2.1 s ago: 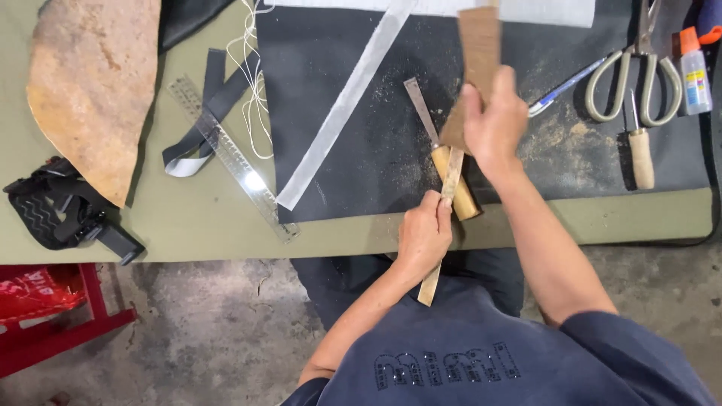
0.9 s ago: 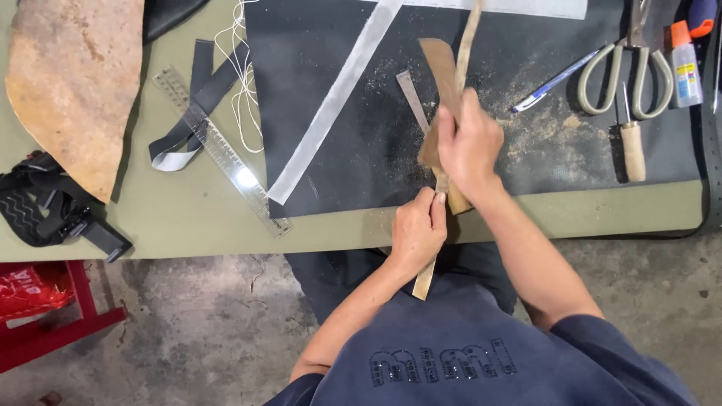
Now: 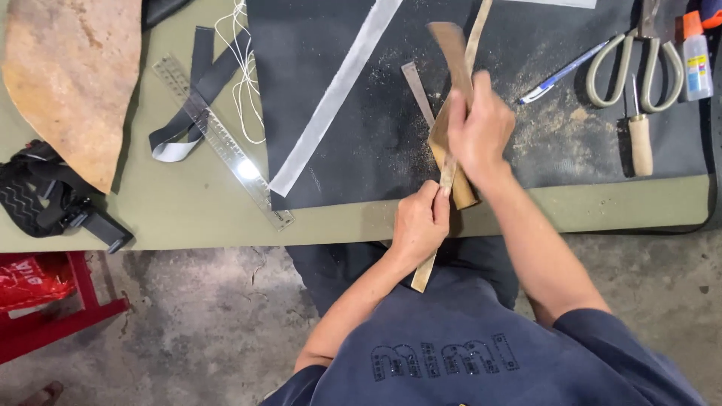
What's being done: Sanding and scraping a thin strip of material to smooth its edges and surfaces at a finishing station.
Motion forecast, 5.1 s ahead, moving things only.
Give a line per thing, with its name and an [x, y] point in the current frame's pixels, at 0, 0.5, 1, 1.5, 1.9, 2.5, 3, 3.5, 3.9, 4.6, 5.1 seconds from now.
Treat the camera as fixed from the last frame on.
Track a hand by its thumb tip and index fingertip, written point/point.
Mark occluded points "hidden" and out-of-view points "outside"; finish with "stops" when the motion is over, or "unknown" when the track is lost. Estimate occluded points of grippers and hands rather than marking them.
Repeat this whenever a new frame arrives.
brown sandpaper sheet: [457, 88] [522, 103] [520, 107] [490, 90] [488, 82] [460, 125] [452, 134] [441, 127] [454, 135] [467, 77] [472, 81]
left hand: [444, 191]/[438, 206] [441, 202]/[448, 192] [443, 190]/[442, 207] [442, 192]/[437, 207] [442, 189]/[437, 206] [443, 190]/[438, 206] [441, 192]/[435, 208] [442, 194]/[434, 210] [443, 191]/[439, 206] [445, 191]/[438, 206] [441, 194]/[434, 210]
right hand: [449, 95]/[464, 95] [481, 124]/[498, 108] [468, 136]/[495, 117] [466, 103]/[482, 95] [473, 96]/[485, 101] [459, 121]/[472, 127] [460, 123]/[469, 140] [452, 119]/[457, 131] [454, 129]/[460, 140] [465, 88]/[476, 93] [467, 91]/[479, 100]

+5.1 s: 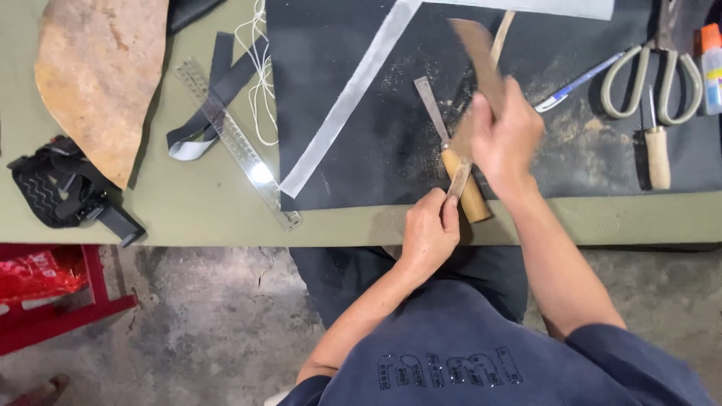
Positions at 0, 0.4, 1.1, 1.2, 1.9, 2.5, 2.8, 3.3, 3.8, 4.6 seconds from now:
brown sandpaper sheet: [483, 86] [476, 83] [451, 132] [456, 109] [521, 107] [534, 161] [612, 166] [541, 129] [485, 128] [517, 81]
thin tan leather strip: [469, 151] [469, 153] [467, 140] [468, 144] [480, 165] [486, 161] [553, 162] [487, 169] [461, 172] [465, 159]
left hand: [449, 198]/[442, 214] [449, 199]/[440, 215] [451, 195]/[448, 211] [451, 196]/[446, 212] [456, 219]/[457, 217] [464, 214]/[465, 216] [448, 193]/[473, 190] [459, 211]/[456, 215] [452, 196]/[458, 207] [451, 195]/[448, 205]
right hand: [478, 96]/[489, 105] [480, 91]/[487, 94] [459, 125]/[469, 136] [459, 108]/[465, 118] [484, 128]/[497, 109] [488, 190]/[496, 166] [540, 185]/[522, 181] [501, 147]/[519, 126] [458, 145]/[477, 138] [492, 97]/[495, 93]

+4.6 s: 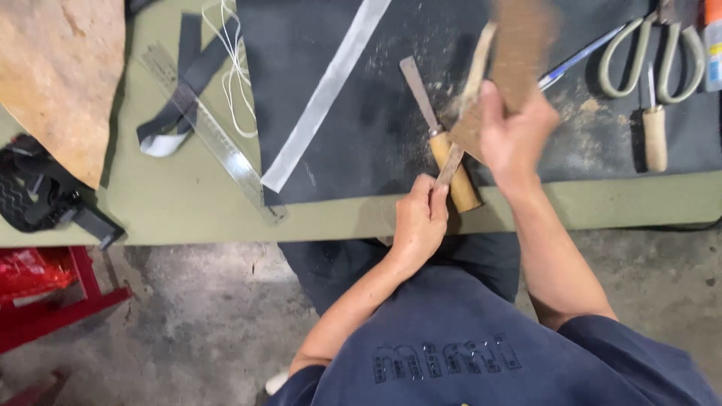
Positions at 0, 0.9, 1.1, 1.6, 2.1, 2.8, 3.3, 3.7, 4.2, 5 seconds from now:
brown sandpaper sheet: [510, 70] [498, 82] [438, 114] [447, 83] [443, 81] [457, 128] [444, 125] [474, 119] [453, 122] [476, 71]
thin tan leather strip: [456, 153] [455, 157] [445, 165] [449, 165] [448, 167] [452, 162] [448, 164] [450, 163] stops
right hand: [484, 88]/[488, 83] [474, 93]/[482, 99] [444, 112]/[455, 123] [451, 89]/[457, 96] [454, 82]/[458, 94] [454, 122]/[463, 129] [447, 119]/[460, 120] [463, 121]/[471, 123] [458, 114]/[467, 118] [474, 77]/[478, 79]

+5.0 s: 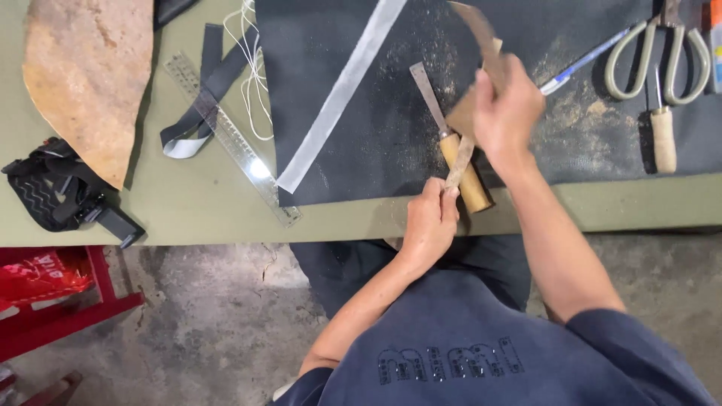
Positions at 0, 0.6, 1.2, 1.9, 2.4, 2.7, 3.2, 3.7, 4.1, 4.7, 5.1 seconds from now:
brown sandpaper sheet: [483, 68] [474, 112] [464, 100] [487, 99] [468, 142] [512, 89] [500, 101] [487, 116] [503, 100] [450, 121] [448, 123]
thin tan leather strip: [461, 162] [457, 160] [458, 162] [448, 190] [451, 185] [454, 178] stops
left hand: [451, 188]/[450, 197] [450, 186]/[447, 194] [452, 187]/[449, 196] [427, 225]/[426, 234] [447, 192]/[451, 202] [446, 190]/[448, 200] [446, 190]/[446, 195] [454, 187]/[457, 200] stops
right hand: [481, 74]/[485, 75] [473, 114]/[477, 112] [470, 89]/[475, 104] [462, 113]/[469, 103] [458, 131]/[473, 135] [486, 103]/[492, 101] [484, 107]/[493, 113] [476, 115]/[488, 115] [483, 116]/[497, 116] [457, 117]/[468, 126] [469, 114]/[475, 124]

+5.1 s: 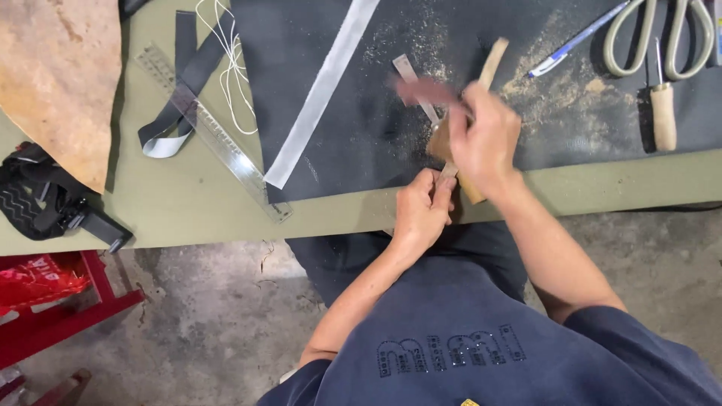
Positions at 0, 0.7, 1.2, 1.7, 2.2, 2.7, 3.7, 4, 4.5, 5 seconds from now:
brown sandpaper sheet: [440, 113] [490, 73] [549, 47] [538, 107] [555, 96] [526, 98] [480, 111] [478, 79] [494, 70] [513, 84]
thin tan leather strip: [449, 170] [453, 164] [452, 166] [447, 208] [452, 196] [450, 189] stops
left hand: [451, 180]/[447, 194] [448, 180]/[445, 196] [448, 183]/[450, 194] [437, 223]/[440, 233] [452, 194]/[459, 203] [450, 189]/[449, 206] stops
right hand: [461, 103]/[467, 113] [481, 90]/[486, 90] [509, 57]/[535, 51] [495, 129]/[507, 112] [486, 130]/[511, 105] [487, 106]/[497, 113] [477, 109]/[485, 117] [477, 76]/[486, 80] [481, 78]/[492, 87] [491, 97]/[495, 94]

